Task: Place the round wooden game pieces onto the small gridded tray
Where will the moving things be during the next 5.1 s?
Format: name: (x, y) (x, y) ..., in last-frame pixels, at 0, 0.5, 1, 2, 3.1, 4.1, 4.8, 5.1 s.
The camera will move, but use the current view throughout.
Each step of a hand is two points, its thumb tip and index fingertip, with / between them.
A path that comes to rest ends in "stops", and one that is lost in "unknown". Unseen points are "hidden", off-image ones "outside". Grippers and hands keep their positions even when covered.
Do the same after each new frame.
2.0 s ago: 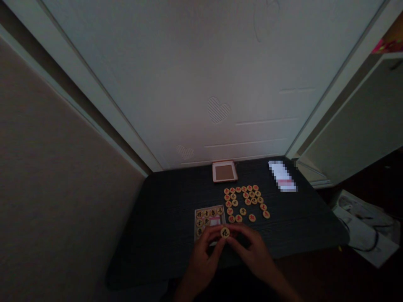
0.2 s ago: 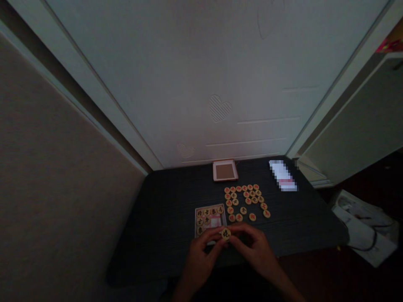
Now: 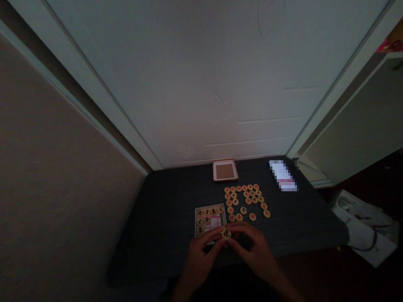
round wooden piece with black character: (226, 234) (225, 237) (219, 237) (213, 219) hidden (214, 219) stops
left hand: (224, 239)/(226, 229) (220, 241)/(223, 234) (213, 239)/(217, 234) (196, 231)/(199, 224) stops
right hand: (229, 241)/(226, 231) (227, 245)/(221, 236) (223, 244)/(220, 237) (215, 227)/(213, 226) (217, 225)/(213, 224) (246, 215)/(242, 211) (260, 204)/(255, 200) (260, 211)/(254, 206)

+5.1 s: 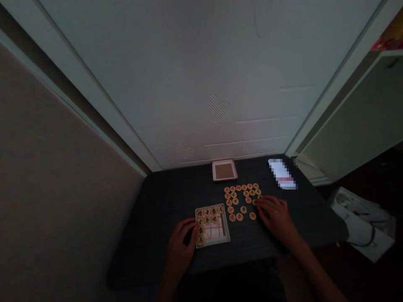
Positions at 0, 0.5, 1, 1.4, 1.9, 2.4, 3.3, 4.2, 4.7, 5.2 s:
round wooden piece with black character: (255, 202) (254, 204) (248, 215) (234, 237) (231, 234) stops
left hand: (196, 229)/(198, 224) (197, 229)/(198, 224) (208, 233)/(211, 229) (230, 234)/(231, 231) (230, 237)/(229, 228) (230, 240)/(230, 228) (231, 239)/(231, 228) (227, 232)/(229, 228) (230, 238)/(233, 227) (230, 238)/(232, 226)
right hand: (260, 209)/(254, 205) (257, 210)/(253, 206) (253, 222)/(249, 214) (236, 244)/(230, 238) (234, 241)/(230, 229) (234, 240)/(229, 227) (236, 235)/(230, 228) (229, 240)/(226, 229) (232, 233)/(232, 231) (235, 230)/(231, 229)

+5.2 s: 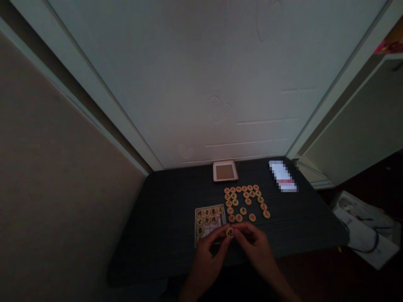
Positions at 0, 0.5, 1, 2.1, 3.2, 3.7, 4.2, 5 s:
round wooden piece with black character: (230, 232) (229, 233) (230, 227) (207, 229) stops
left hand: (229, 239)/(231, 226) (228, 240)/(230, 228) (195, 231)/(198, 226) (196, 233)/(199, 227) (196, 233)/(198, 228) (198, 237)/(202, 230) (199, 239)/(205, 229) (195, 238)/(202, 232)
right hand: (234, 230)/(230, 230) (230, 234)/(228, 231) (232, 229)/(231, 224) (210, 229)/(206, 231) (219, 226)/(214, 227) (218, 226)/(212, 225) (242, 226)/(237, 221) (245, 215)/(241, 211)

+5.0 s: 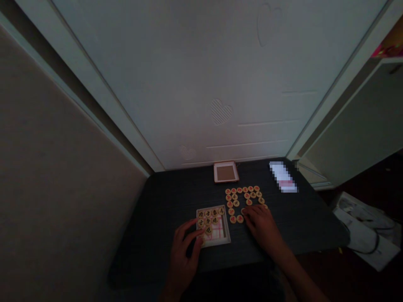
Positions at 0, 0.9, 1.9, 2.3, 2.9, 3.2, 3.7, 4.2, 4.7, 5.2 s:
round wooden piece with black character: (244, 211) (228, 232) (226, 233) (226, 233) (228, 233) (228, 232) (230, 232) (230, 232) (229, 234) (227, 235)
left hand: (197, 239)/(204, 233) (223, 237)/(224, 230) (225, 240)/(226, 229) (225, 239)/(226, 229) (225, 235)/(227, 227) (228, 238)/(229, 229) (231, 241)/(233, 231) (230, 238)/(231, 229) (229, 240)/(229, 232) (227, 242)/(230, 232)
right hand: (246, 216)/(242, 212) (234, 241)/(227, 229) (229, 241)/(224, 230) (230, 240)/(224, 230) (232, 239)/(227, 229) (231, 237)/(228, 230) (232, 231)/(233, 233) (234, 232)/(231, 231) (234, 233)/(231, 231) (230, 234)/(229, 235)

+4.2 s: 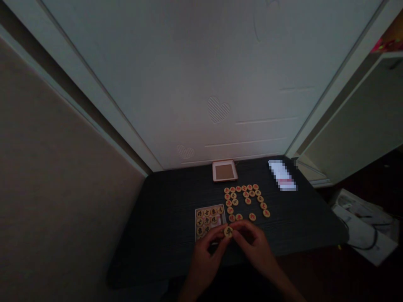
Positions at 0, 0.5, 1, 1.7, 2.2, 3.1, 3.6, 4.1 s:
round wooden piece with black character: (229, 232) (228, 233) (225, 235) (206, 229) (215, 228) stops
left hand: (228, 237)/(230, 228) (227, 239)/(227, 231) (226, 241)/(229, 231) (204, 232)/(204, 221) (212, 233)/(217, 224) (200, 230)/(201, 222) (203, 227)/(203, 219) (203, 226)/(203, 219)
right hand: (232, 231)/(229, 230) (232, 232)/(229, 230) (229, 234)/(228, 234) (231, 236)/(228, 239) (233, 234)/(230, 238) (225, 235)/(220, 232) (221, 233)/(215, 231) (220, 232)/(214, 230)

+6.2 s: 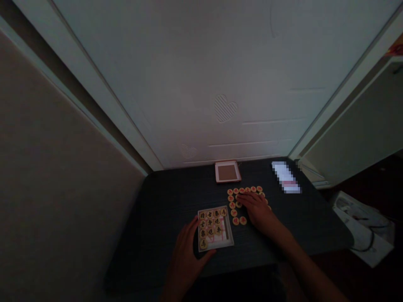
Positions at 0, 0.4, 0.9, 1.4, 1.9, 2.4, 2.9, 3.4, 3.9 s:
round wooden piece with black character: (239, 204) (241, 207) (241, 207) (237, 236) (230, 243) (231, 240) (230, 240) (232, 237) (222, 235)
left hand: (208, 247)/(200, 221) (208, 248)/(200, 222) (208, 247)/(201, 222) (212, 246)/(211, 236) (229, 242)/(230, 238) (228, 245)/(229, 235) (229, 246)/(230, 237) (216, 244)/(216, 239) (201, 240)/(202, 234)
right hand: (249, 208)/(236, 200) (248, 214)/(239, 209) (243, 209)/(240, 208) (242, 246)/(236, 235) (234, 253)/(227, 241) (234, 249)/(228, 236) (235, 247)/(226, 236) (233, 238)/(232, 237) (221, 237)/(221, 236)

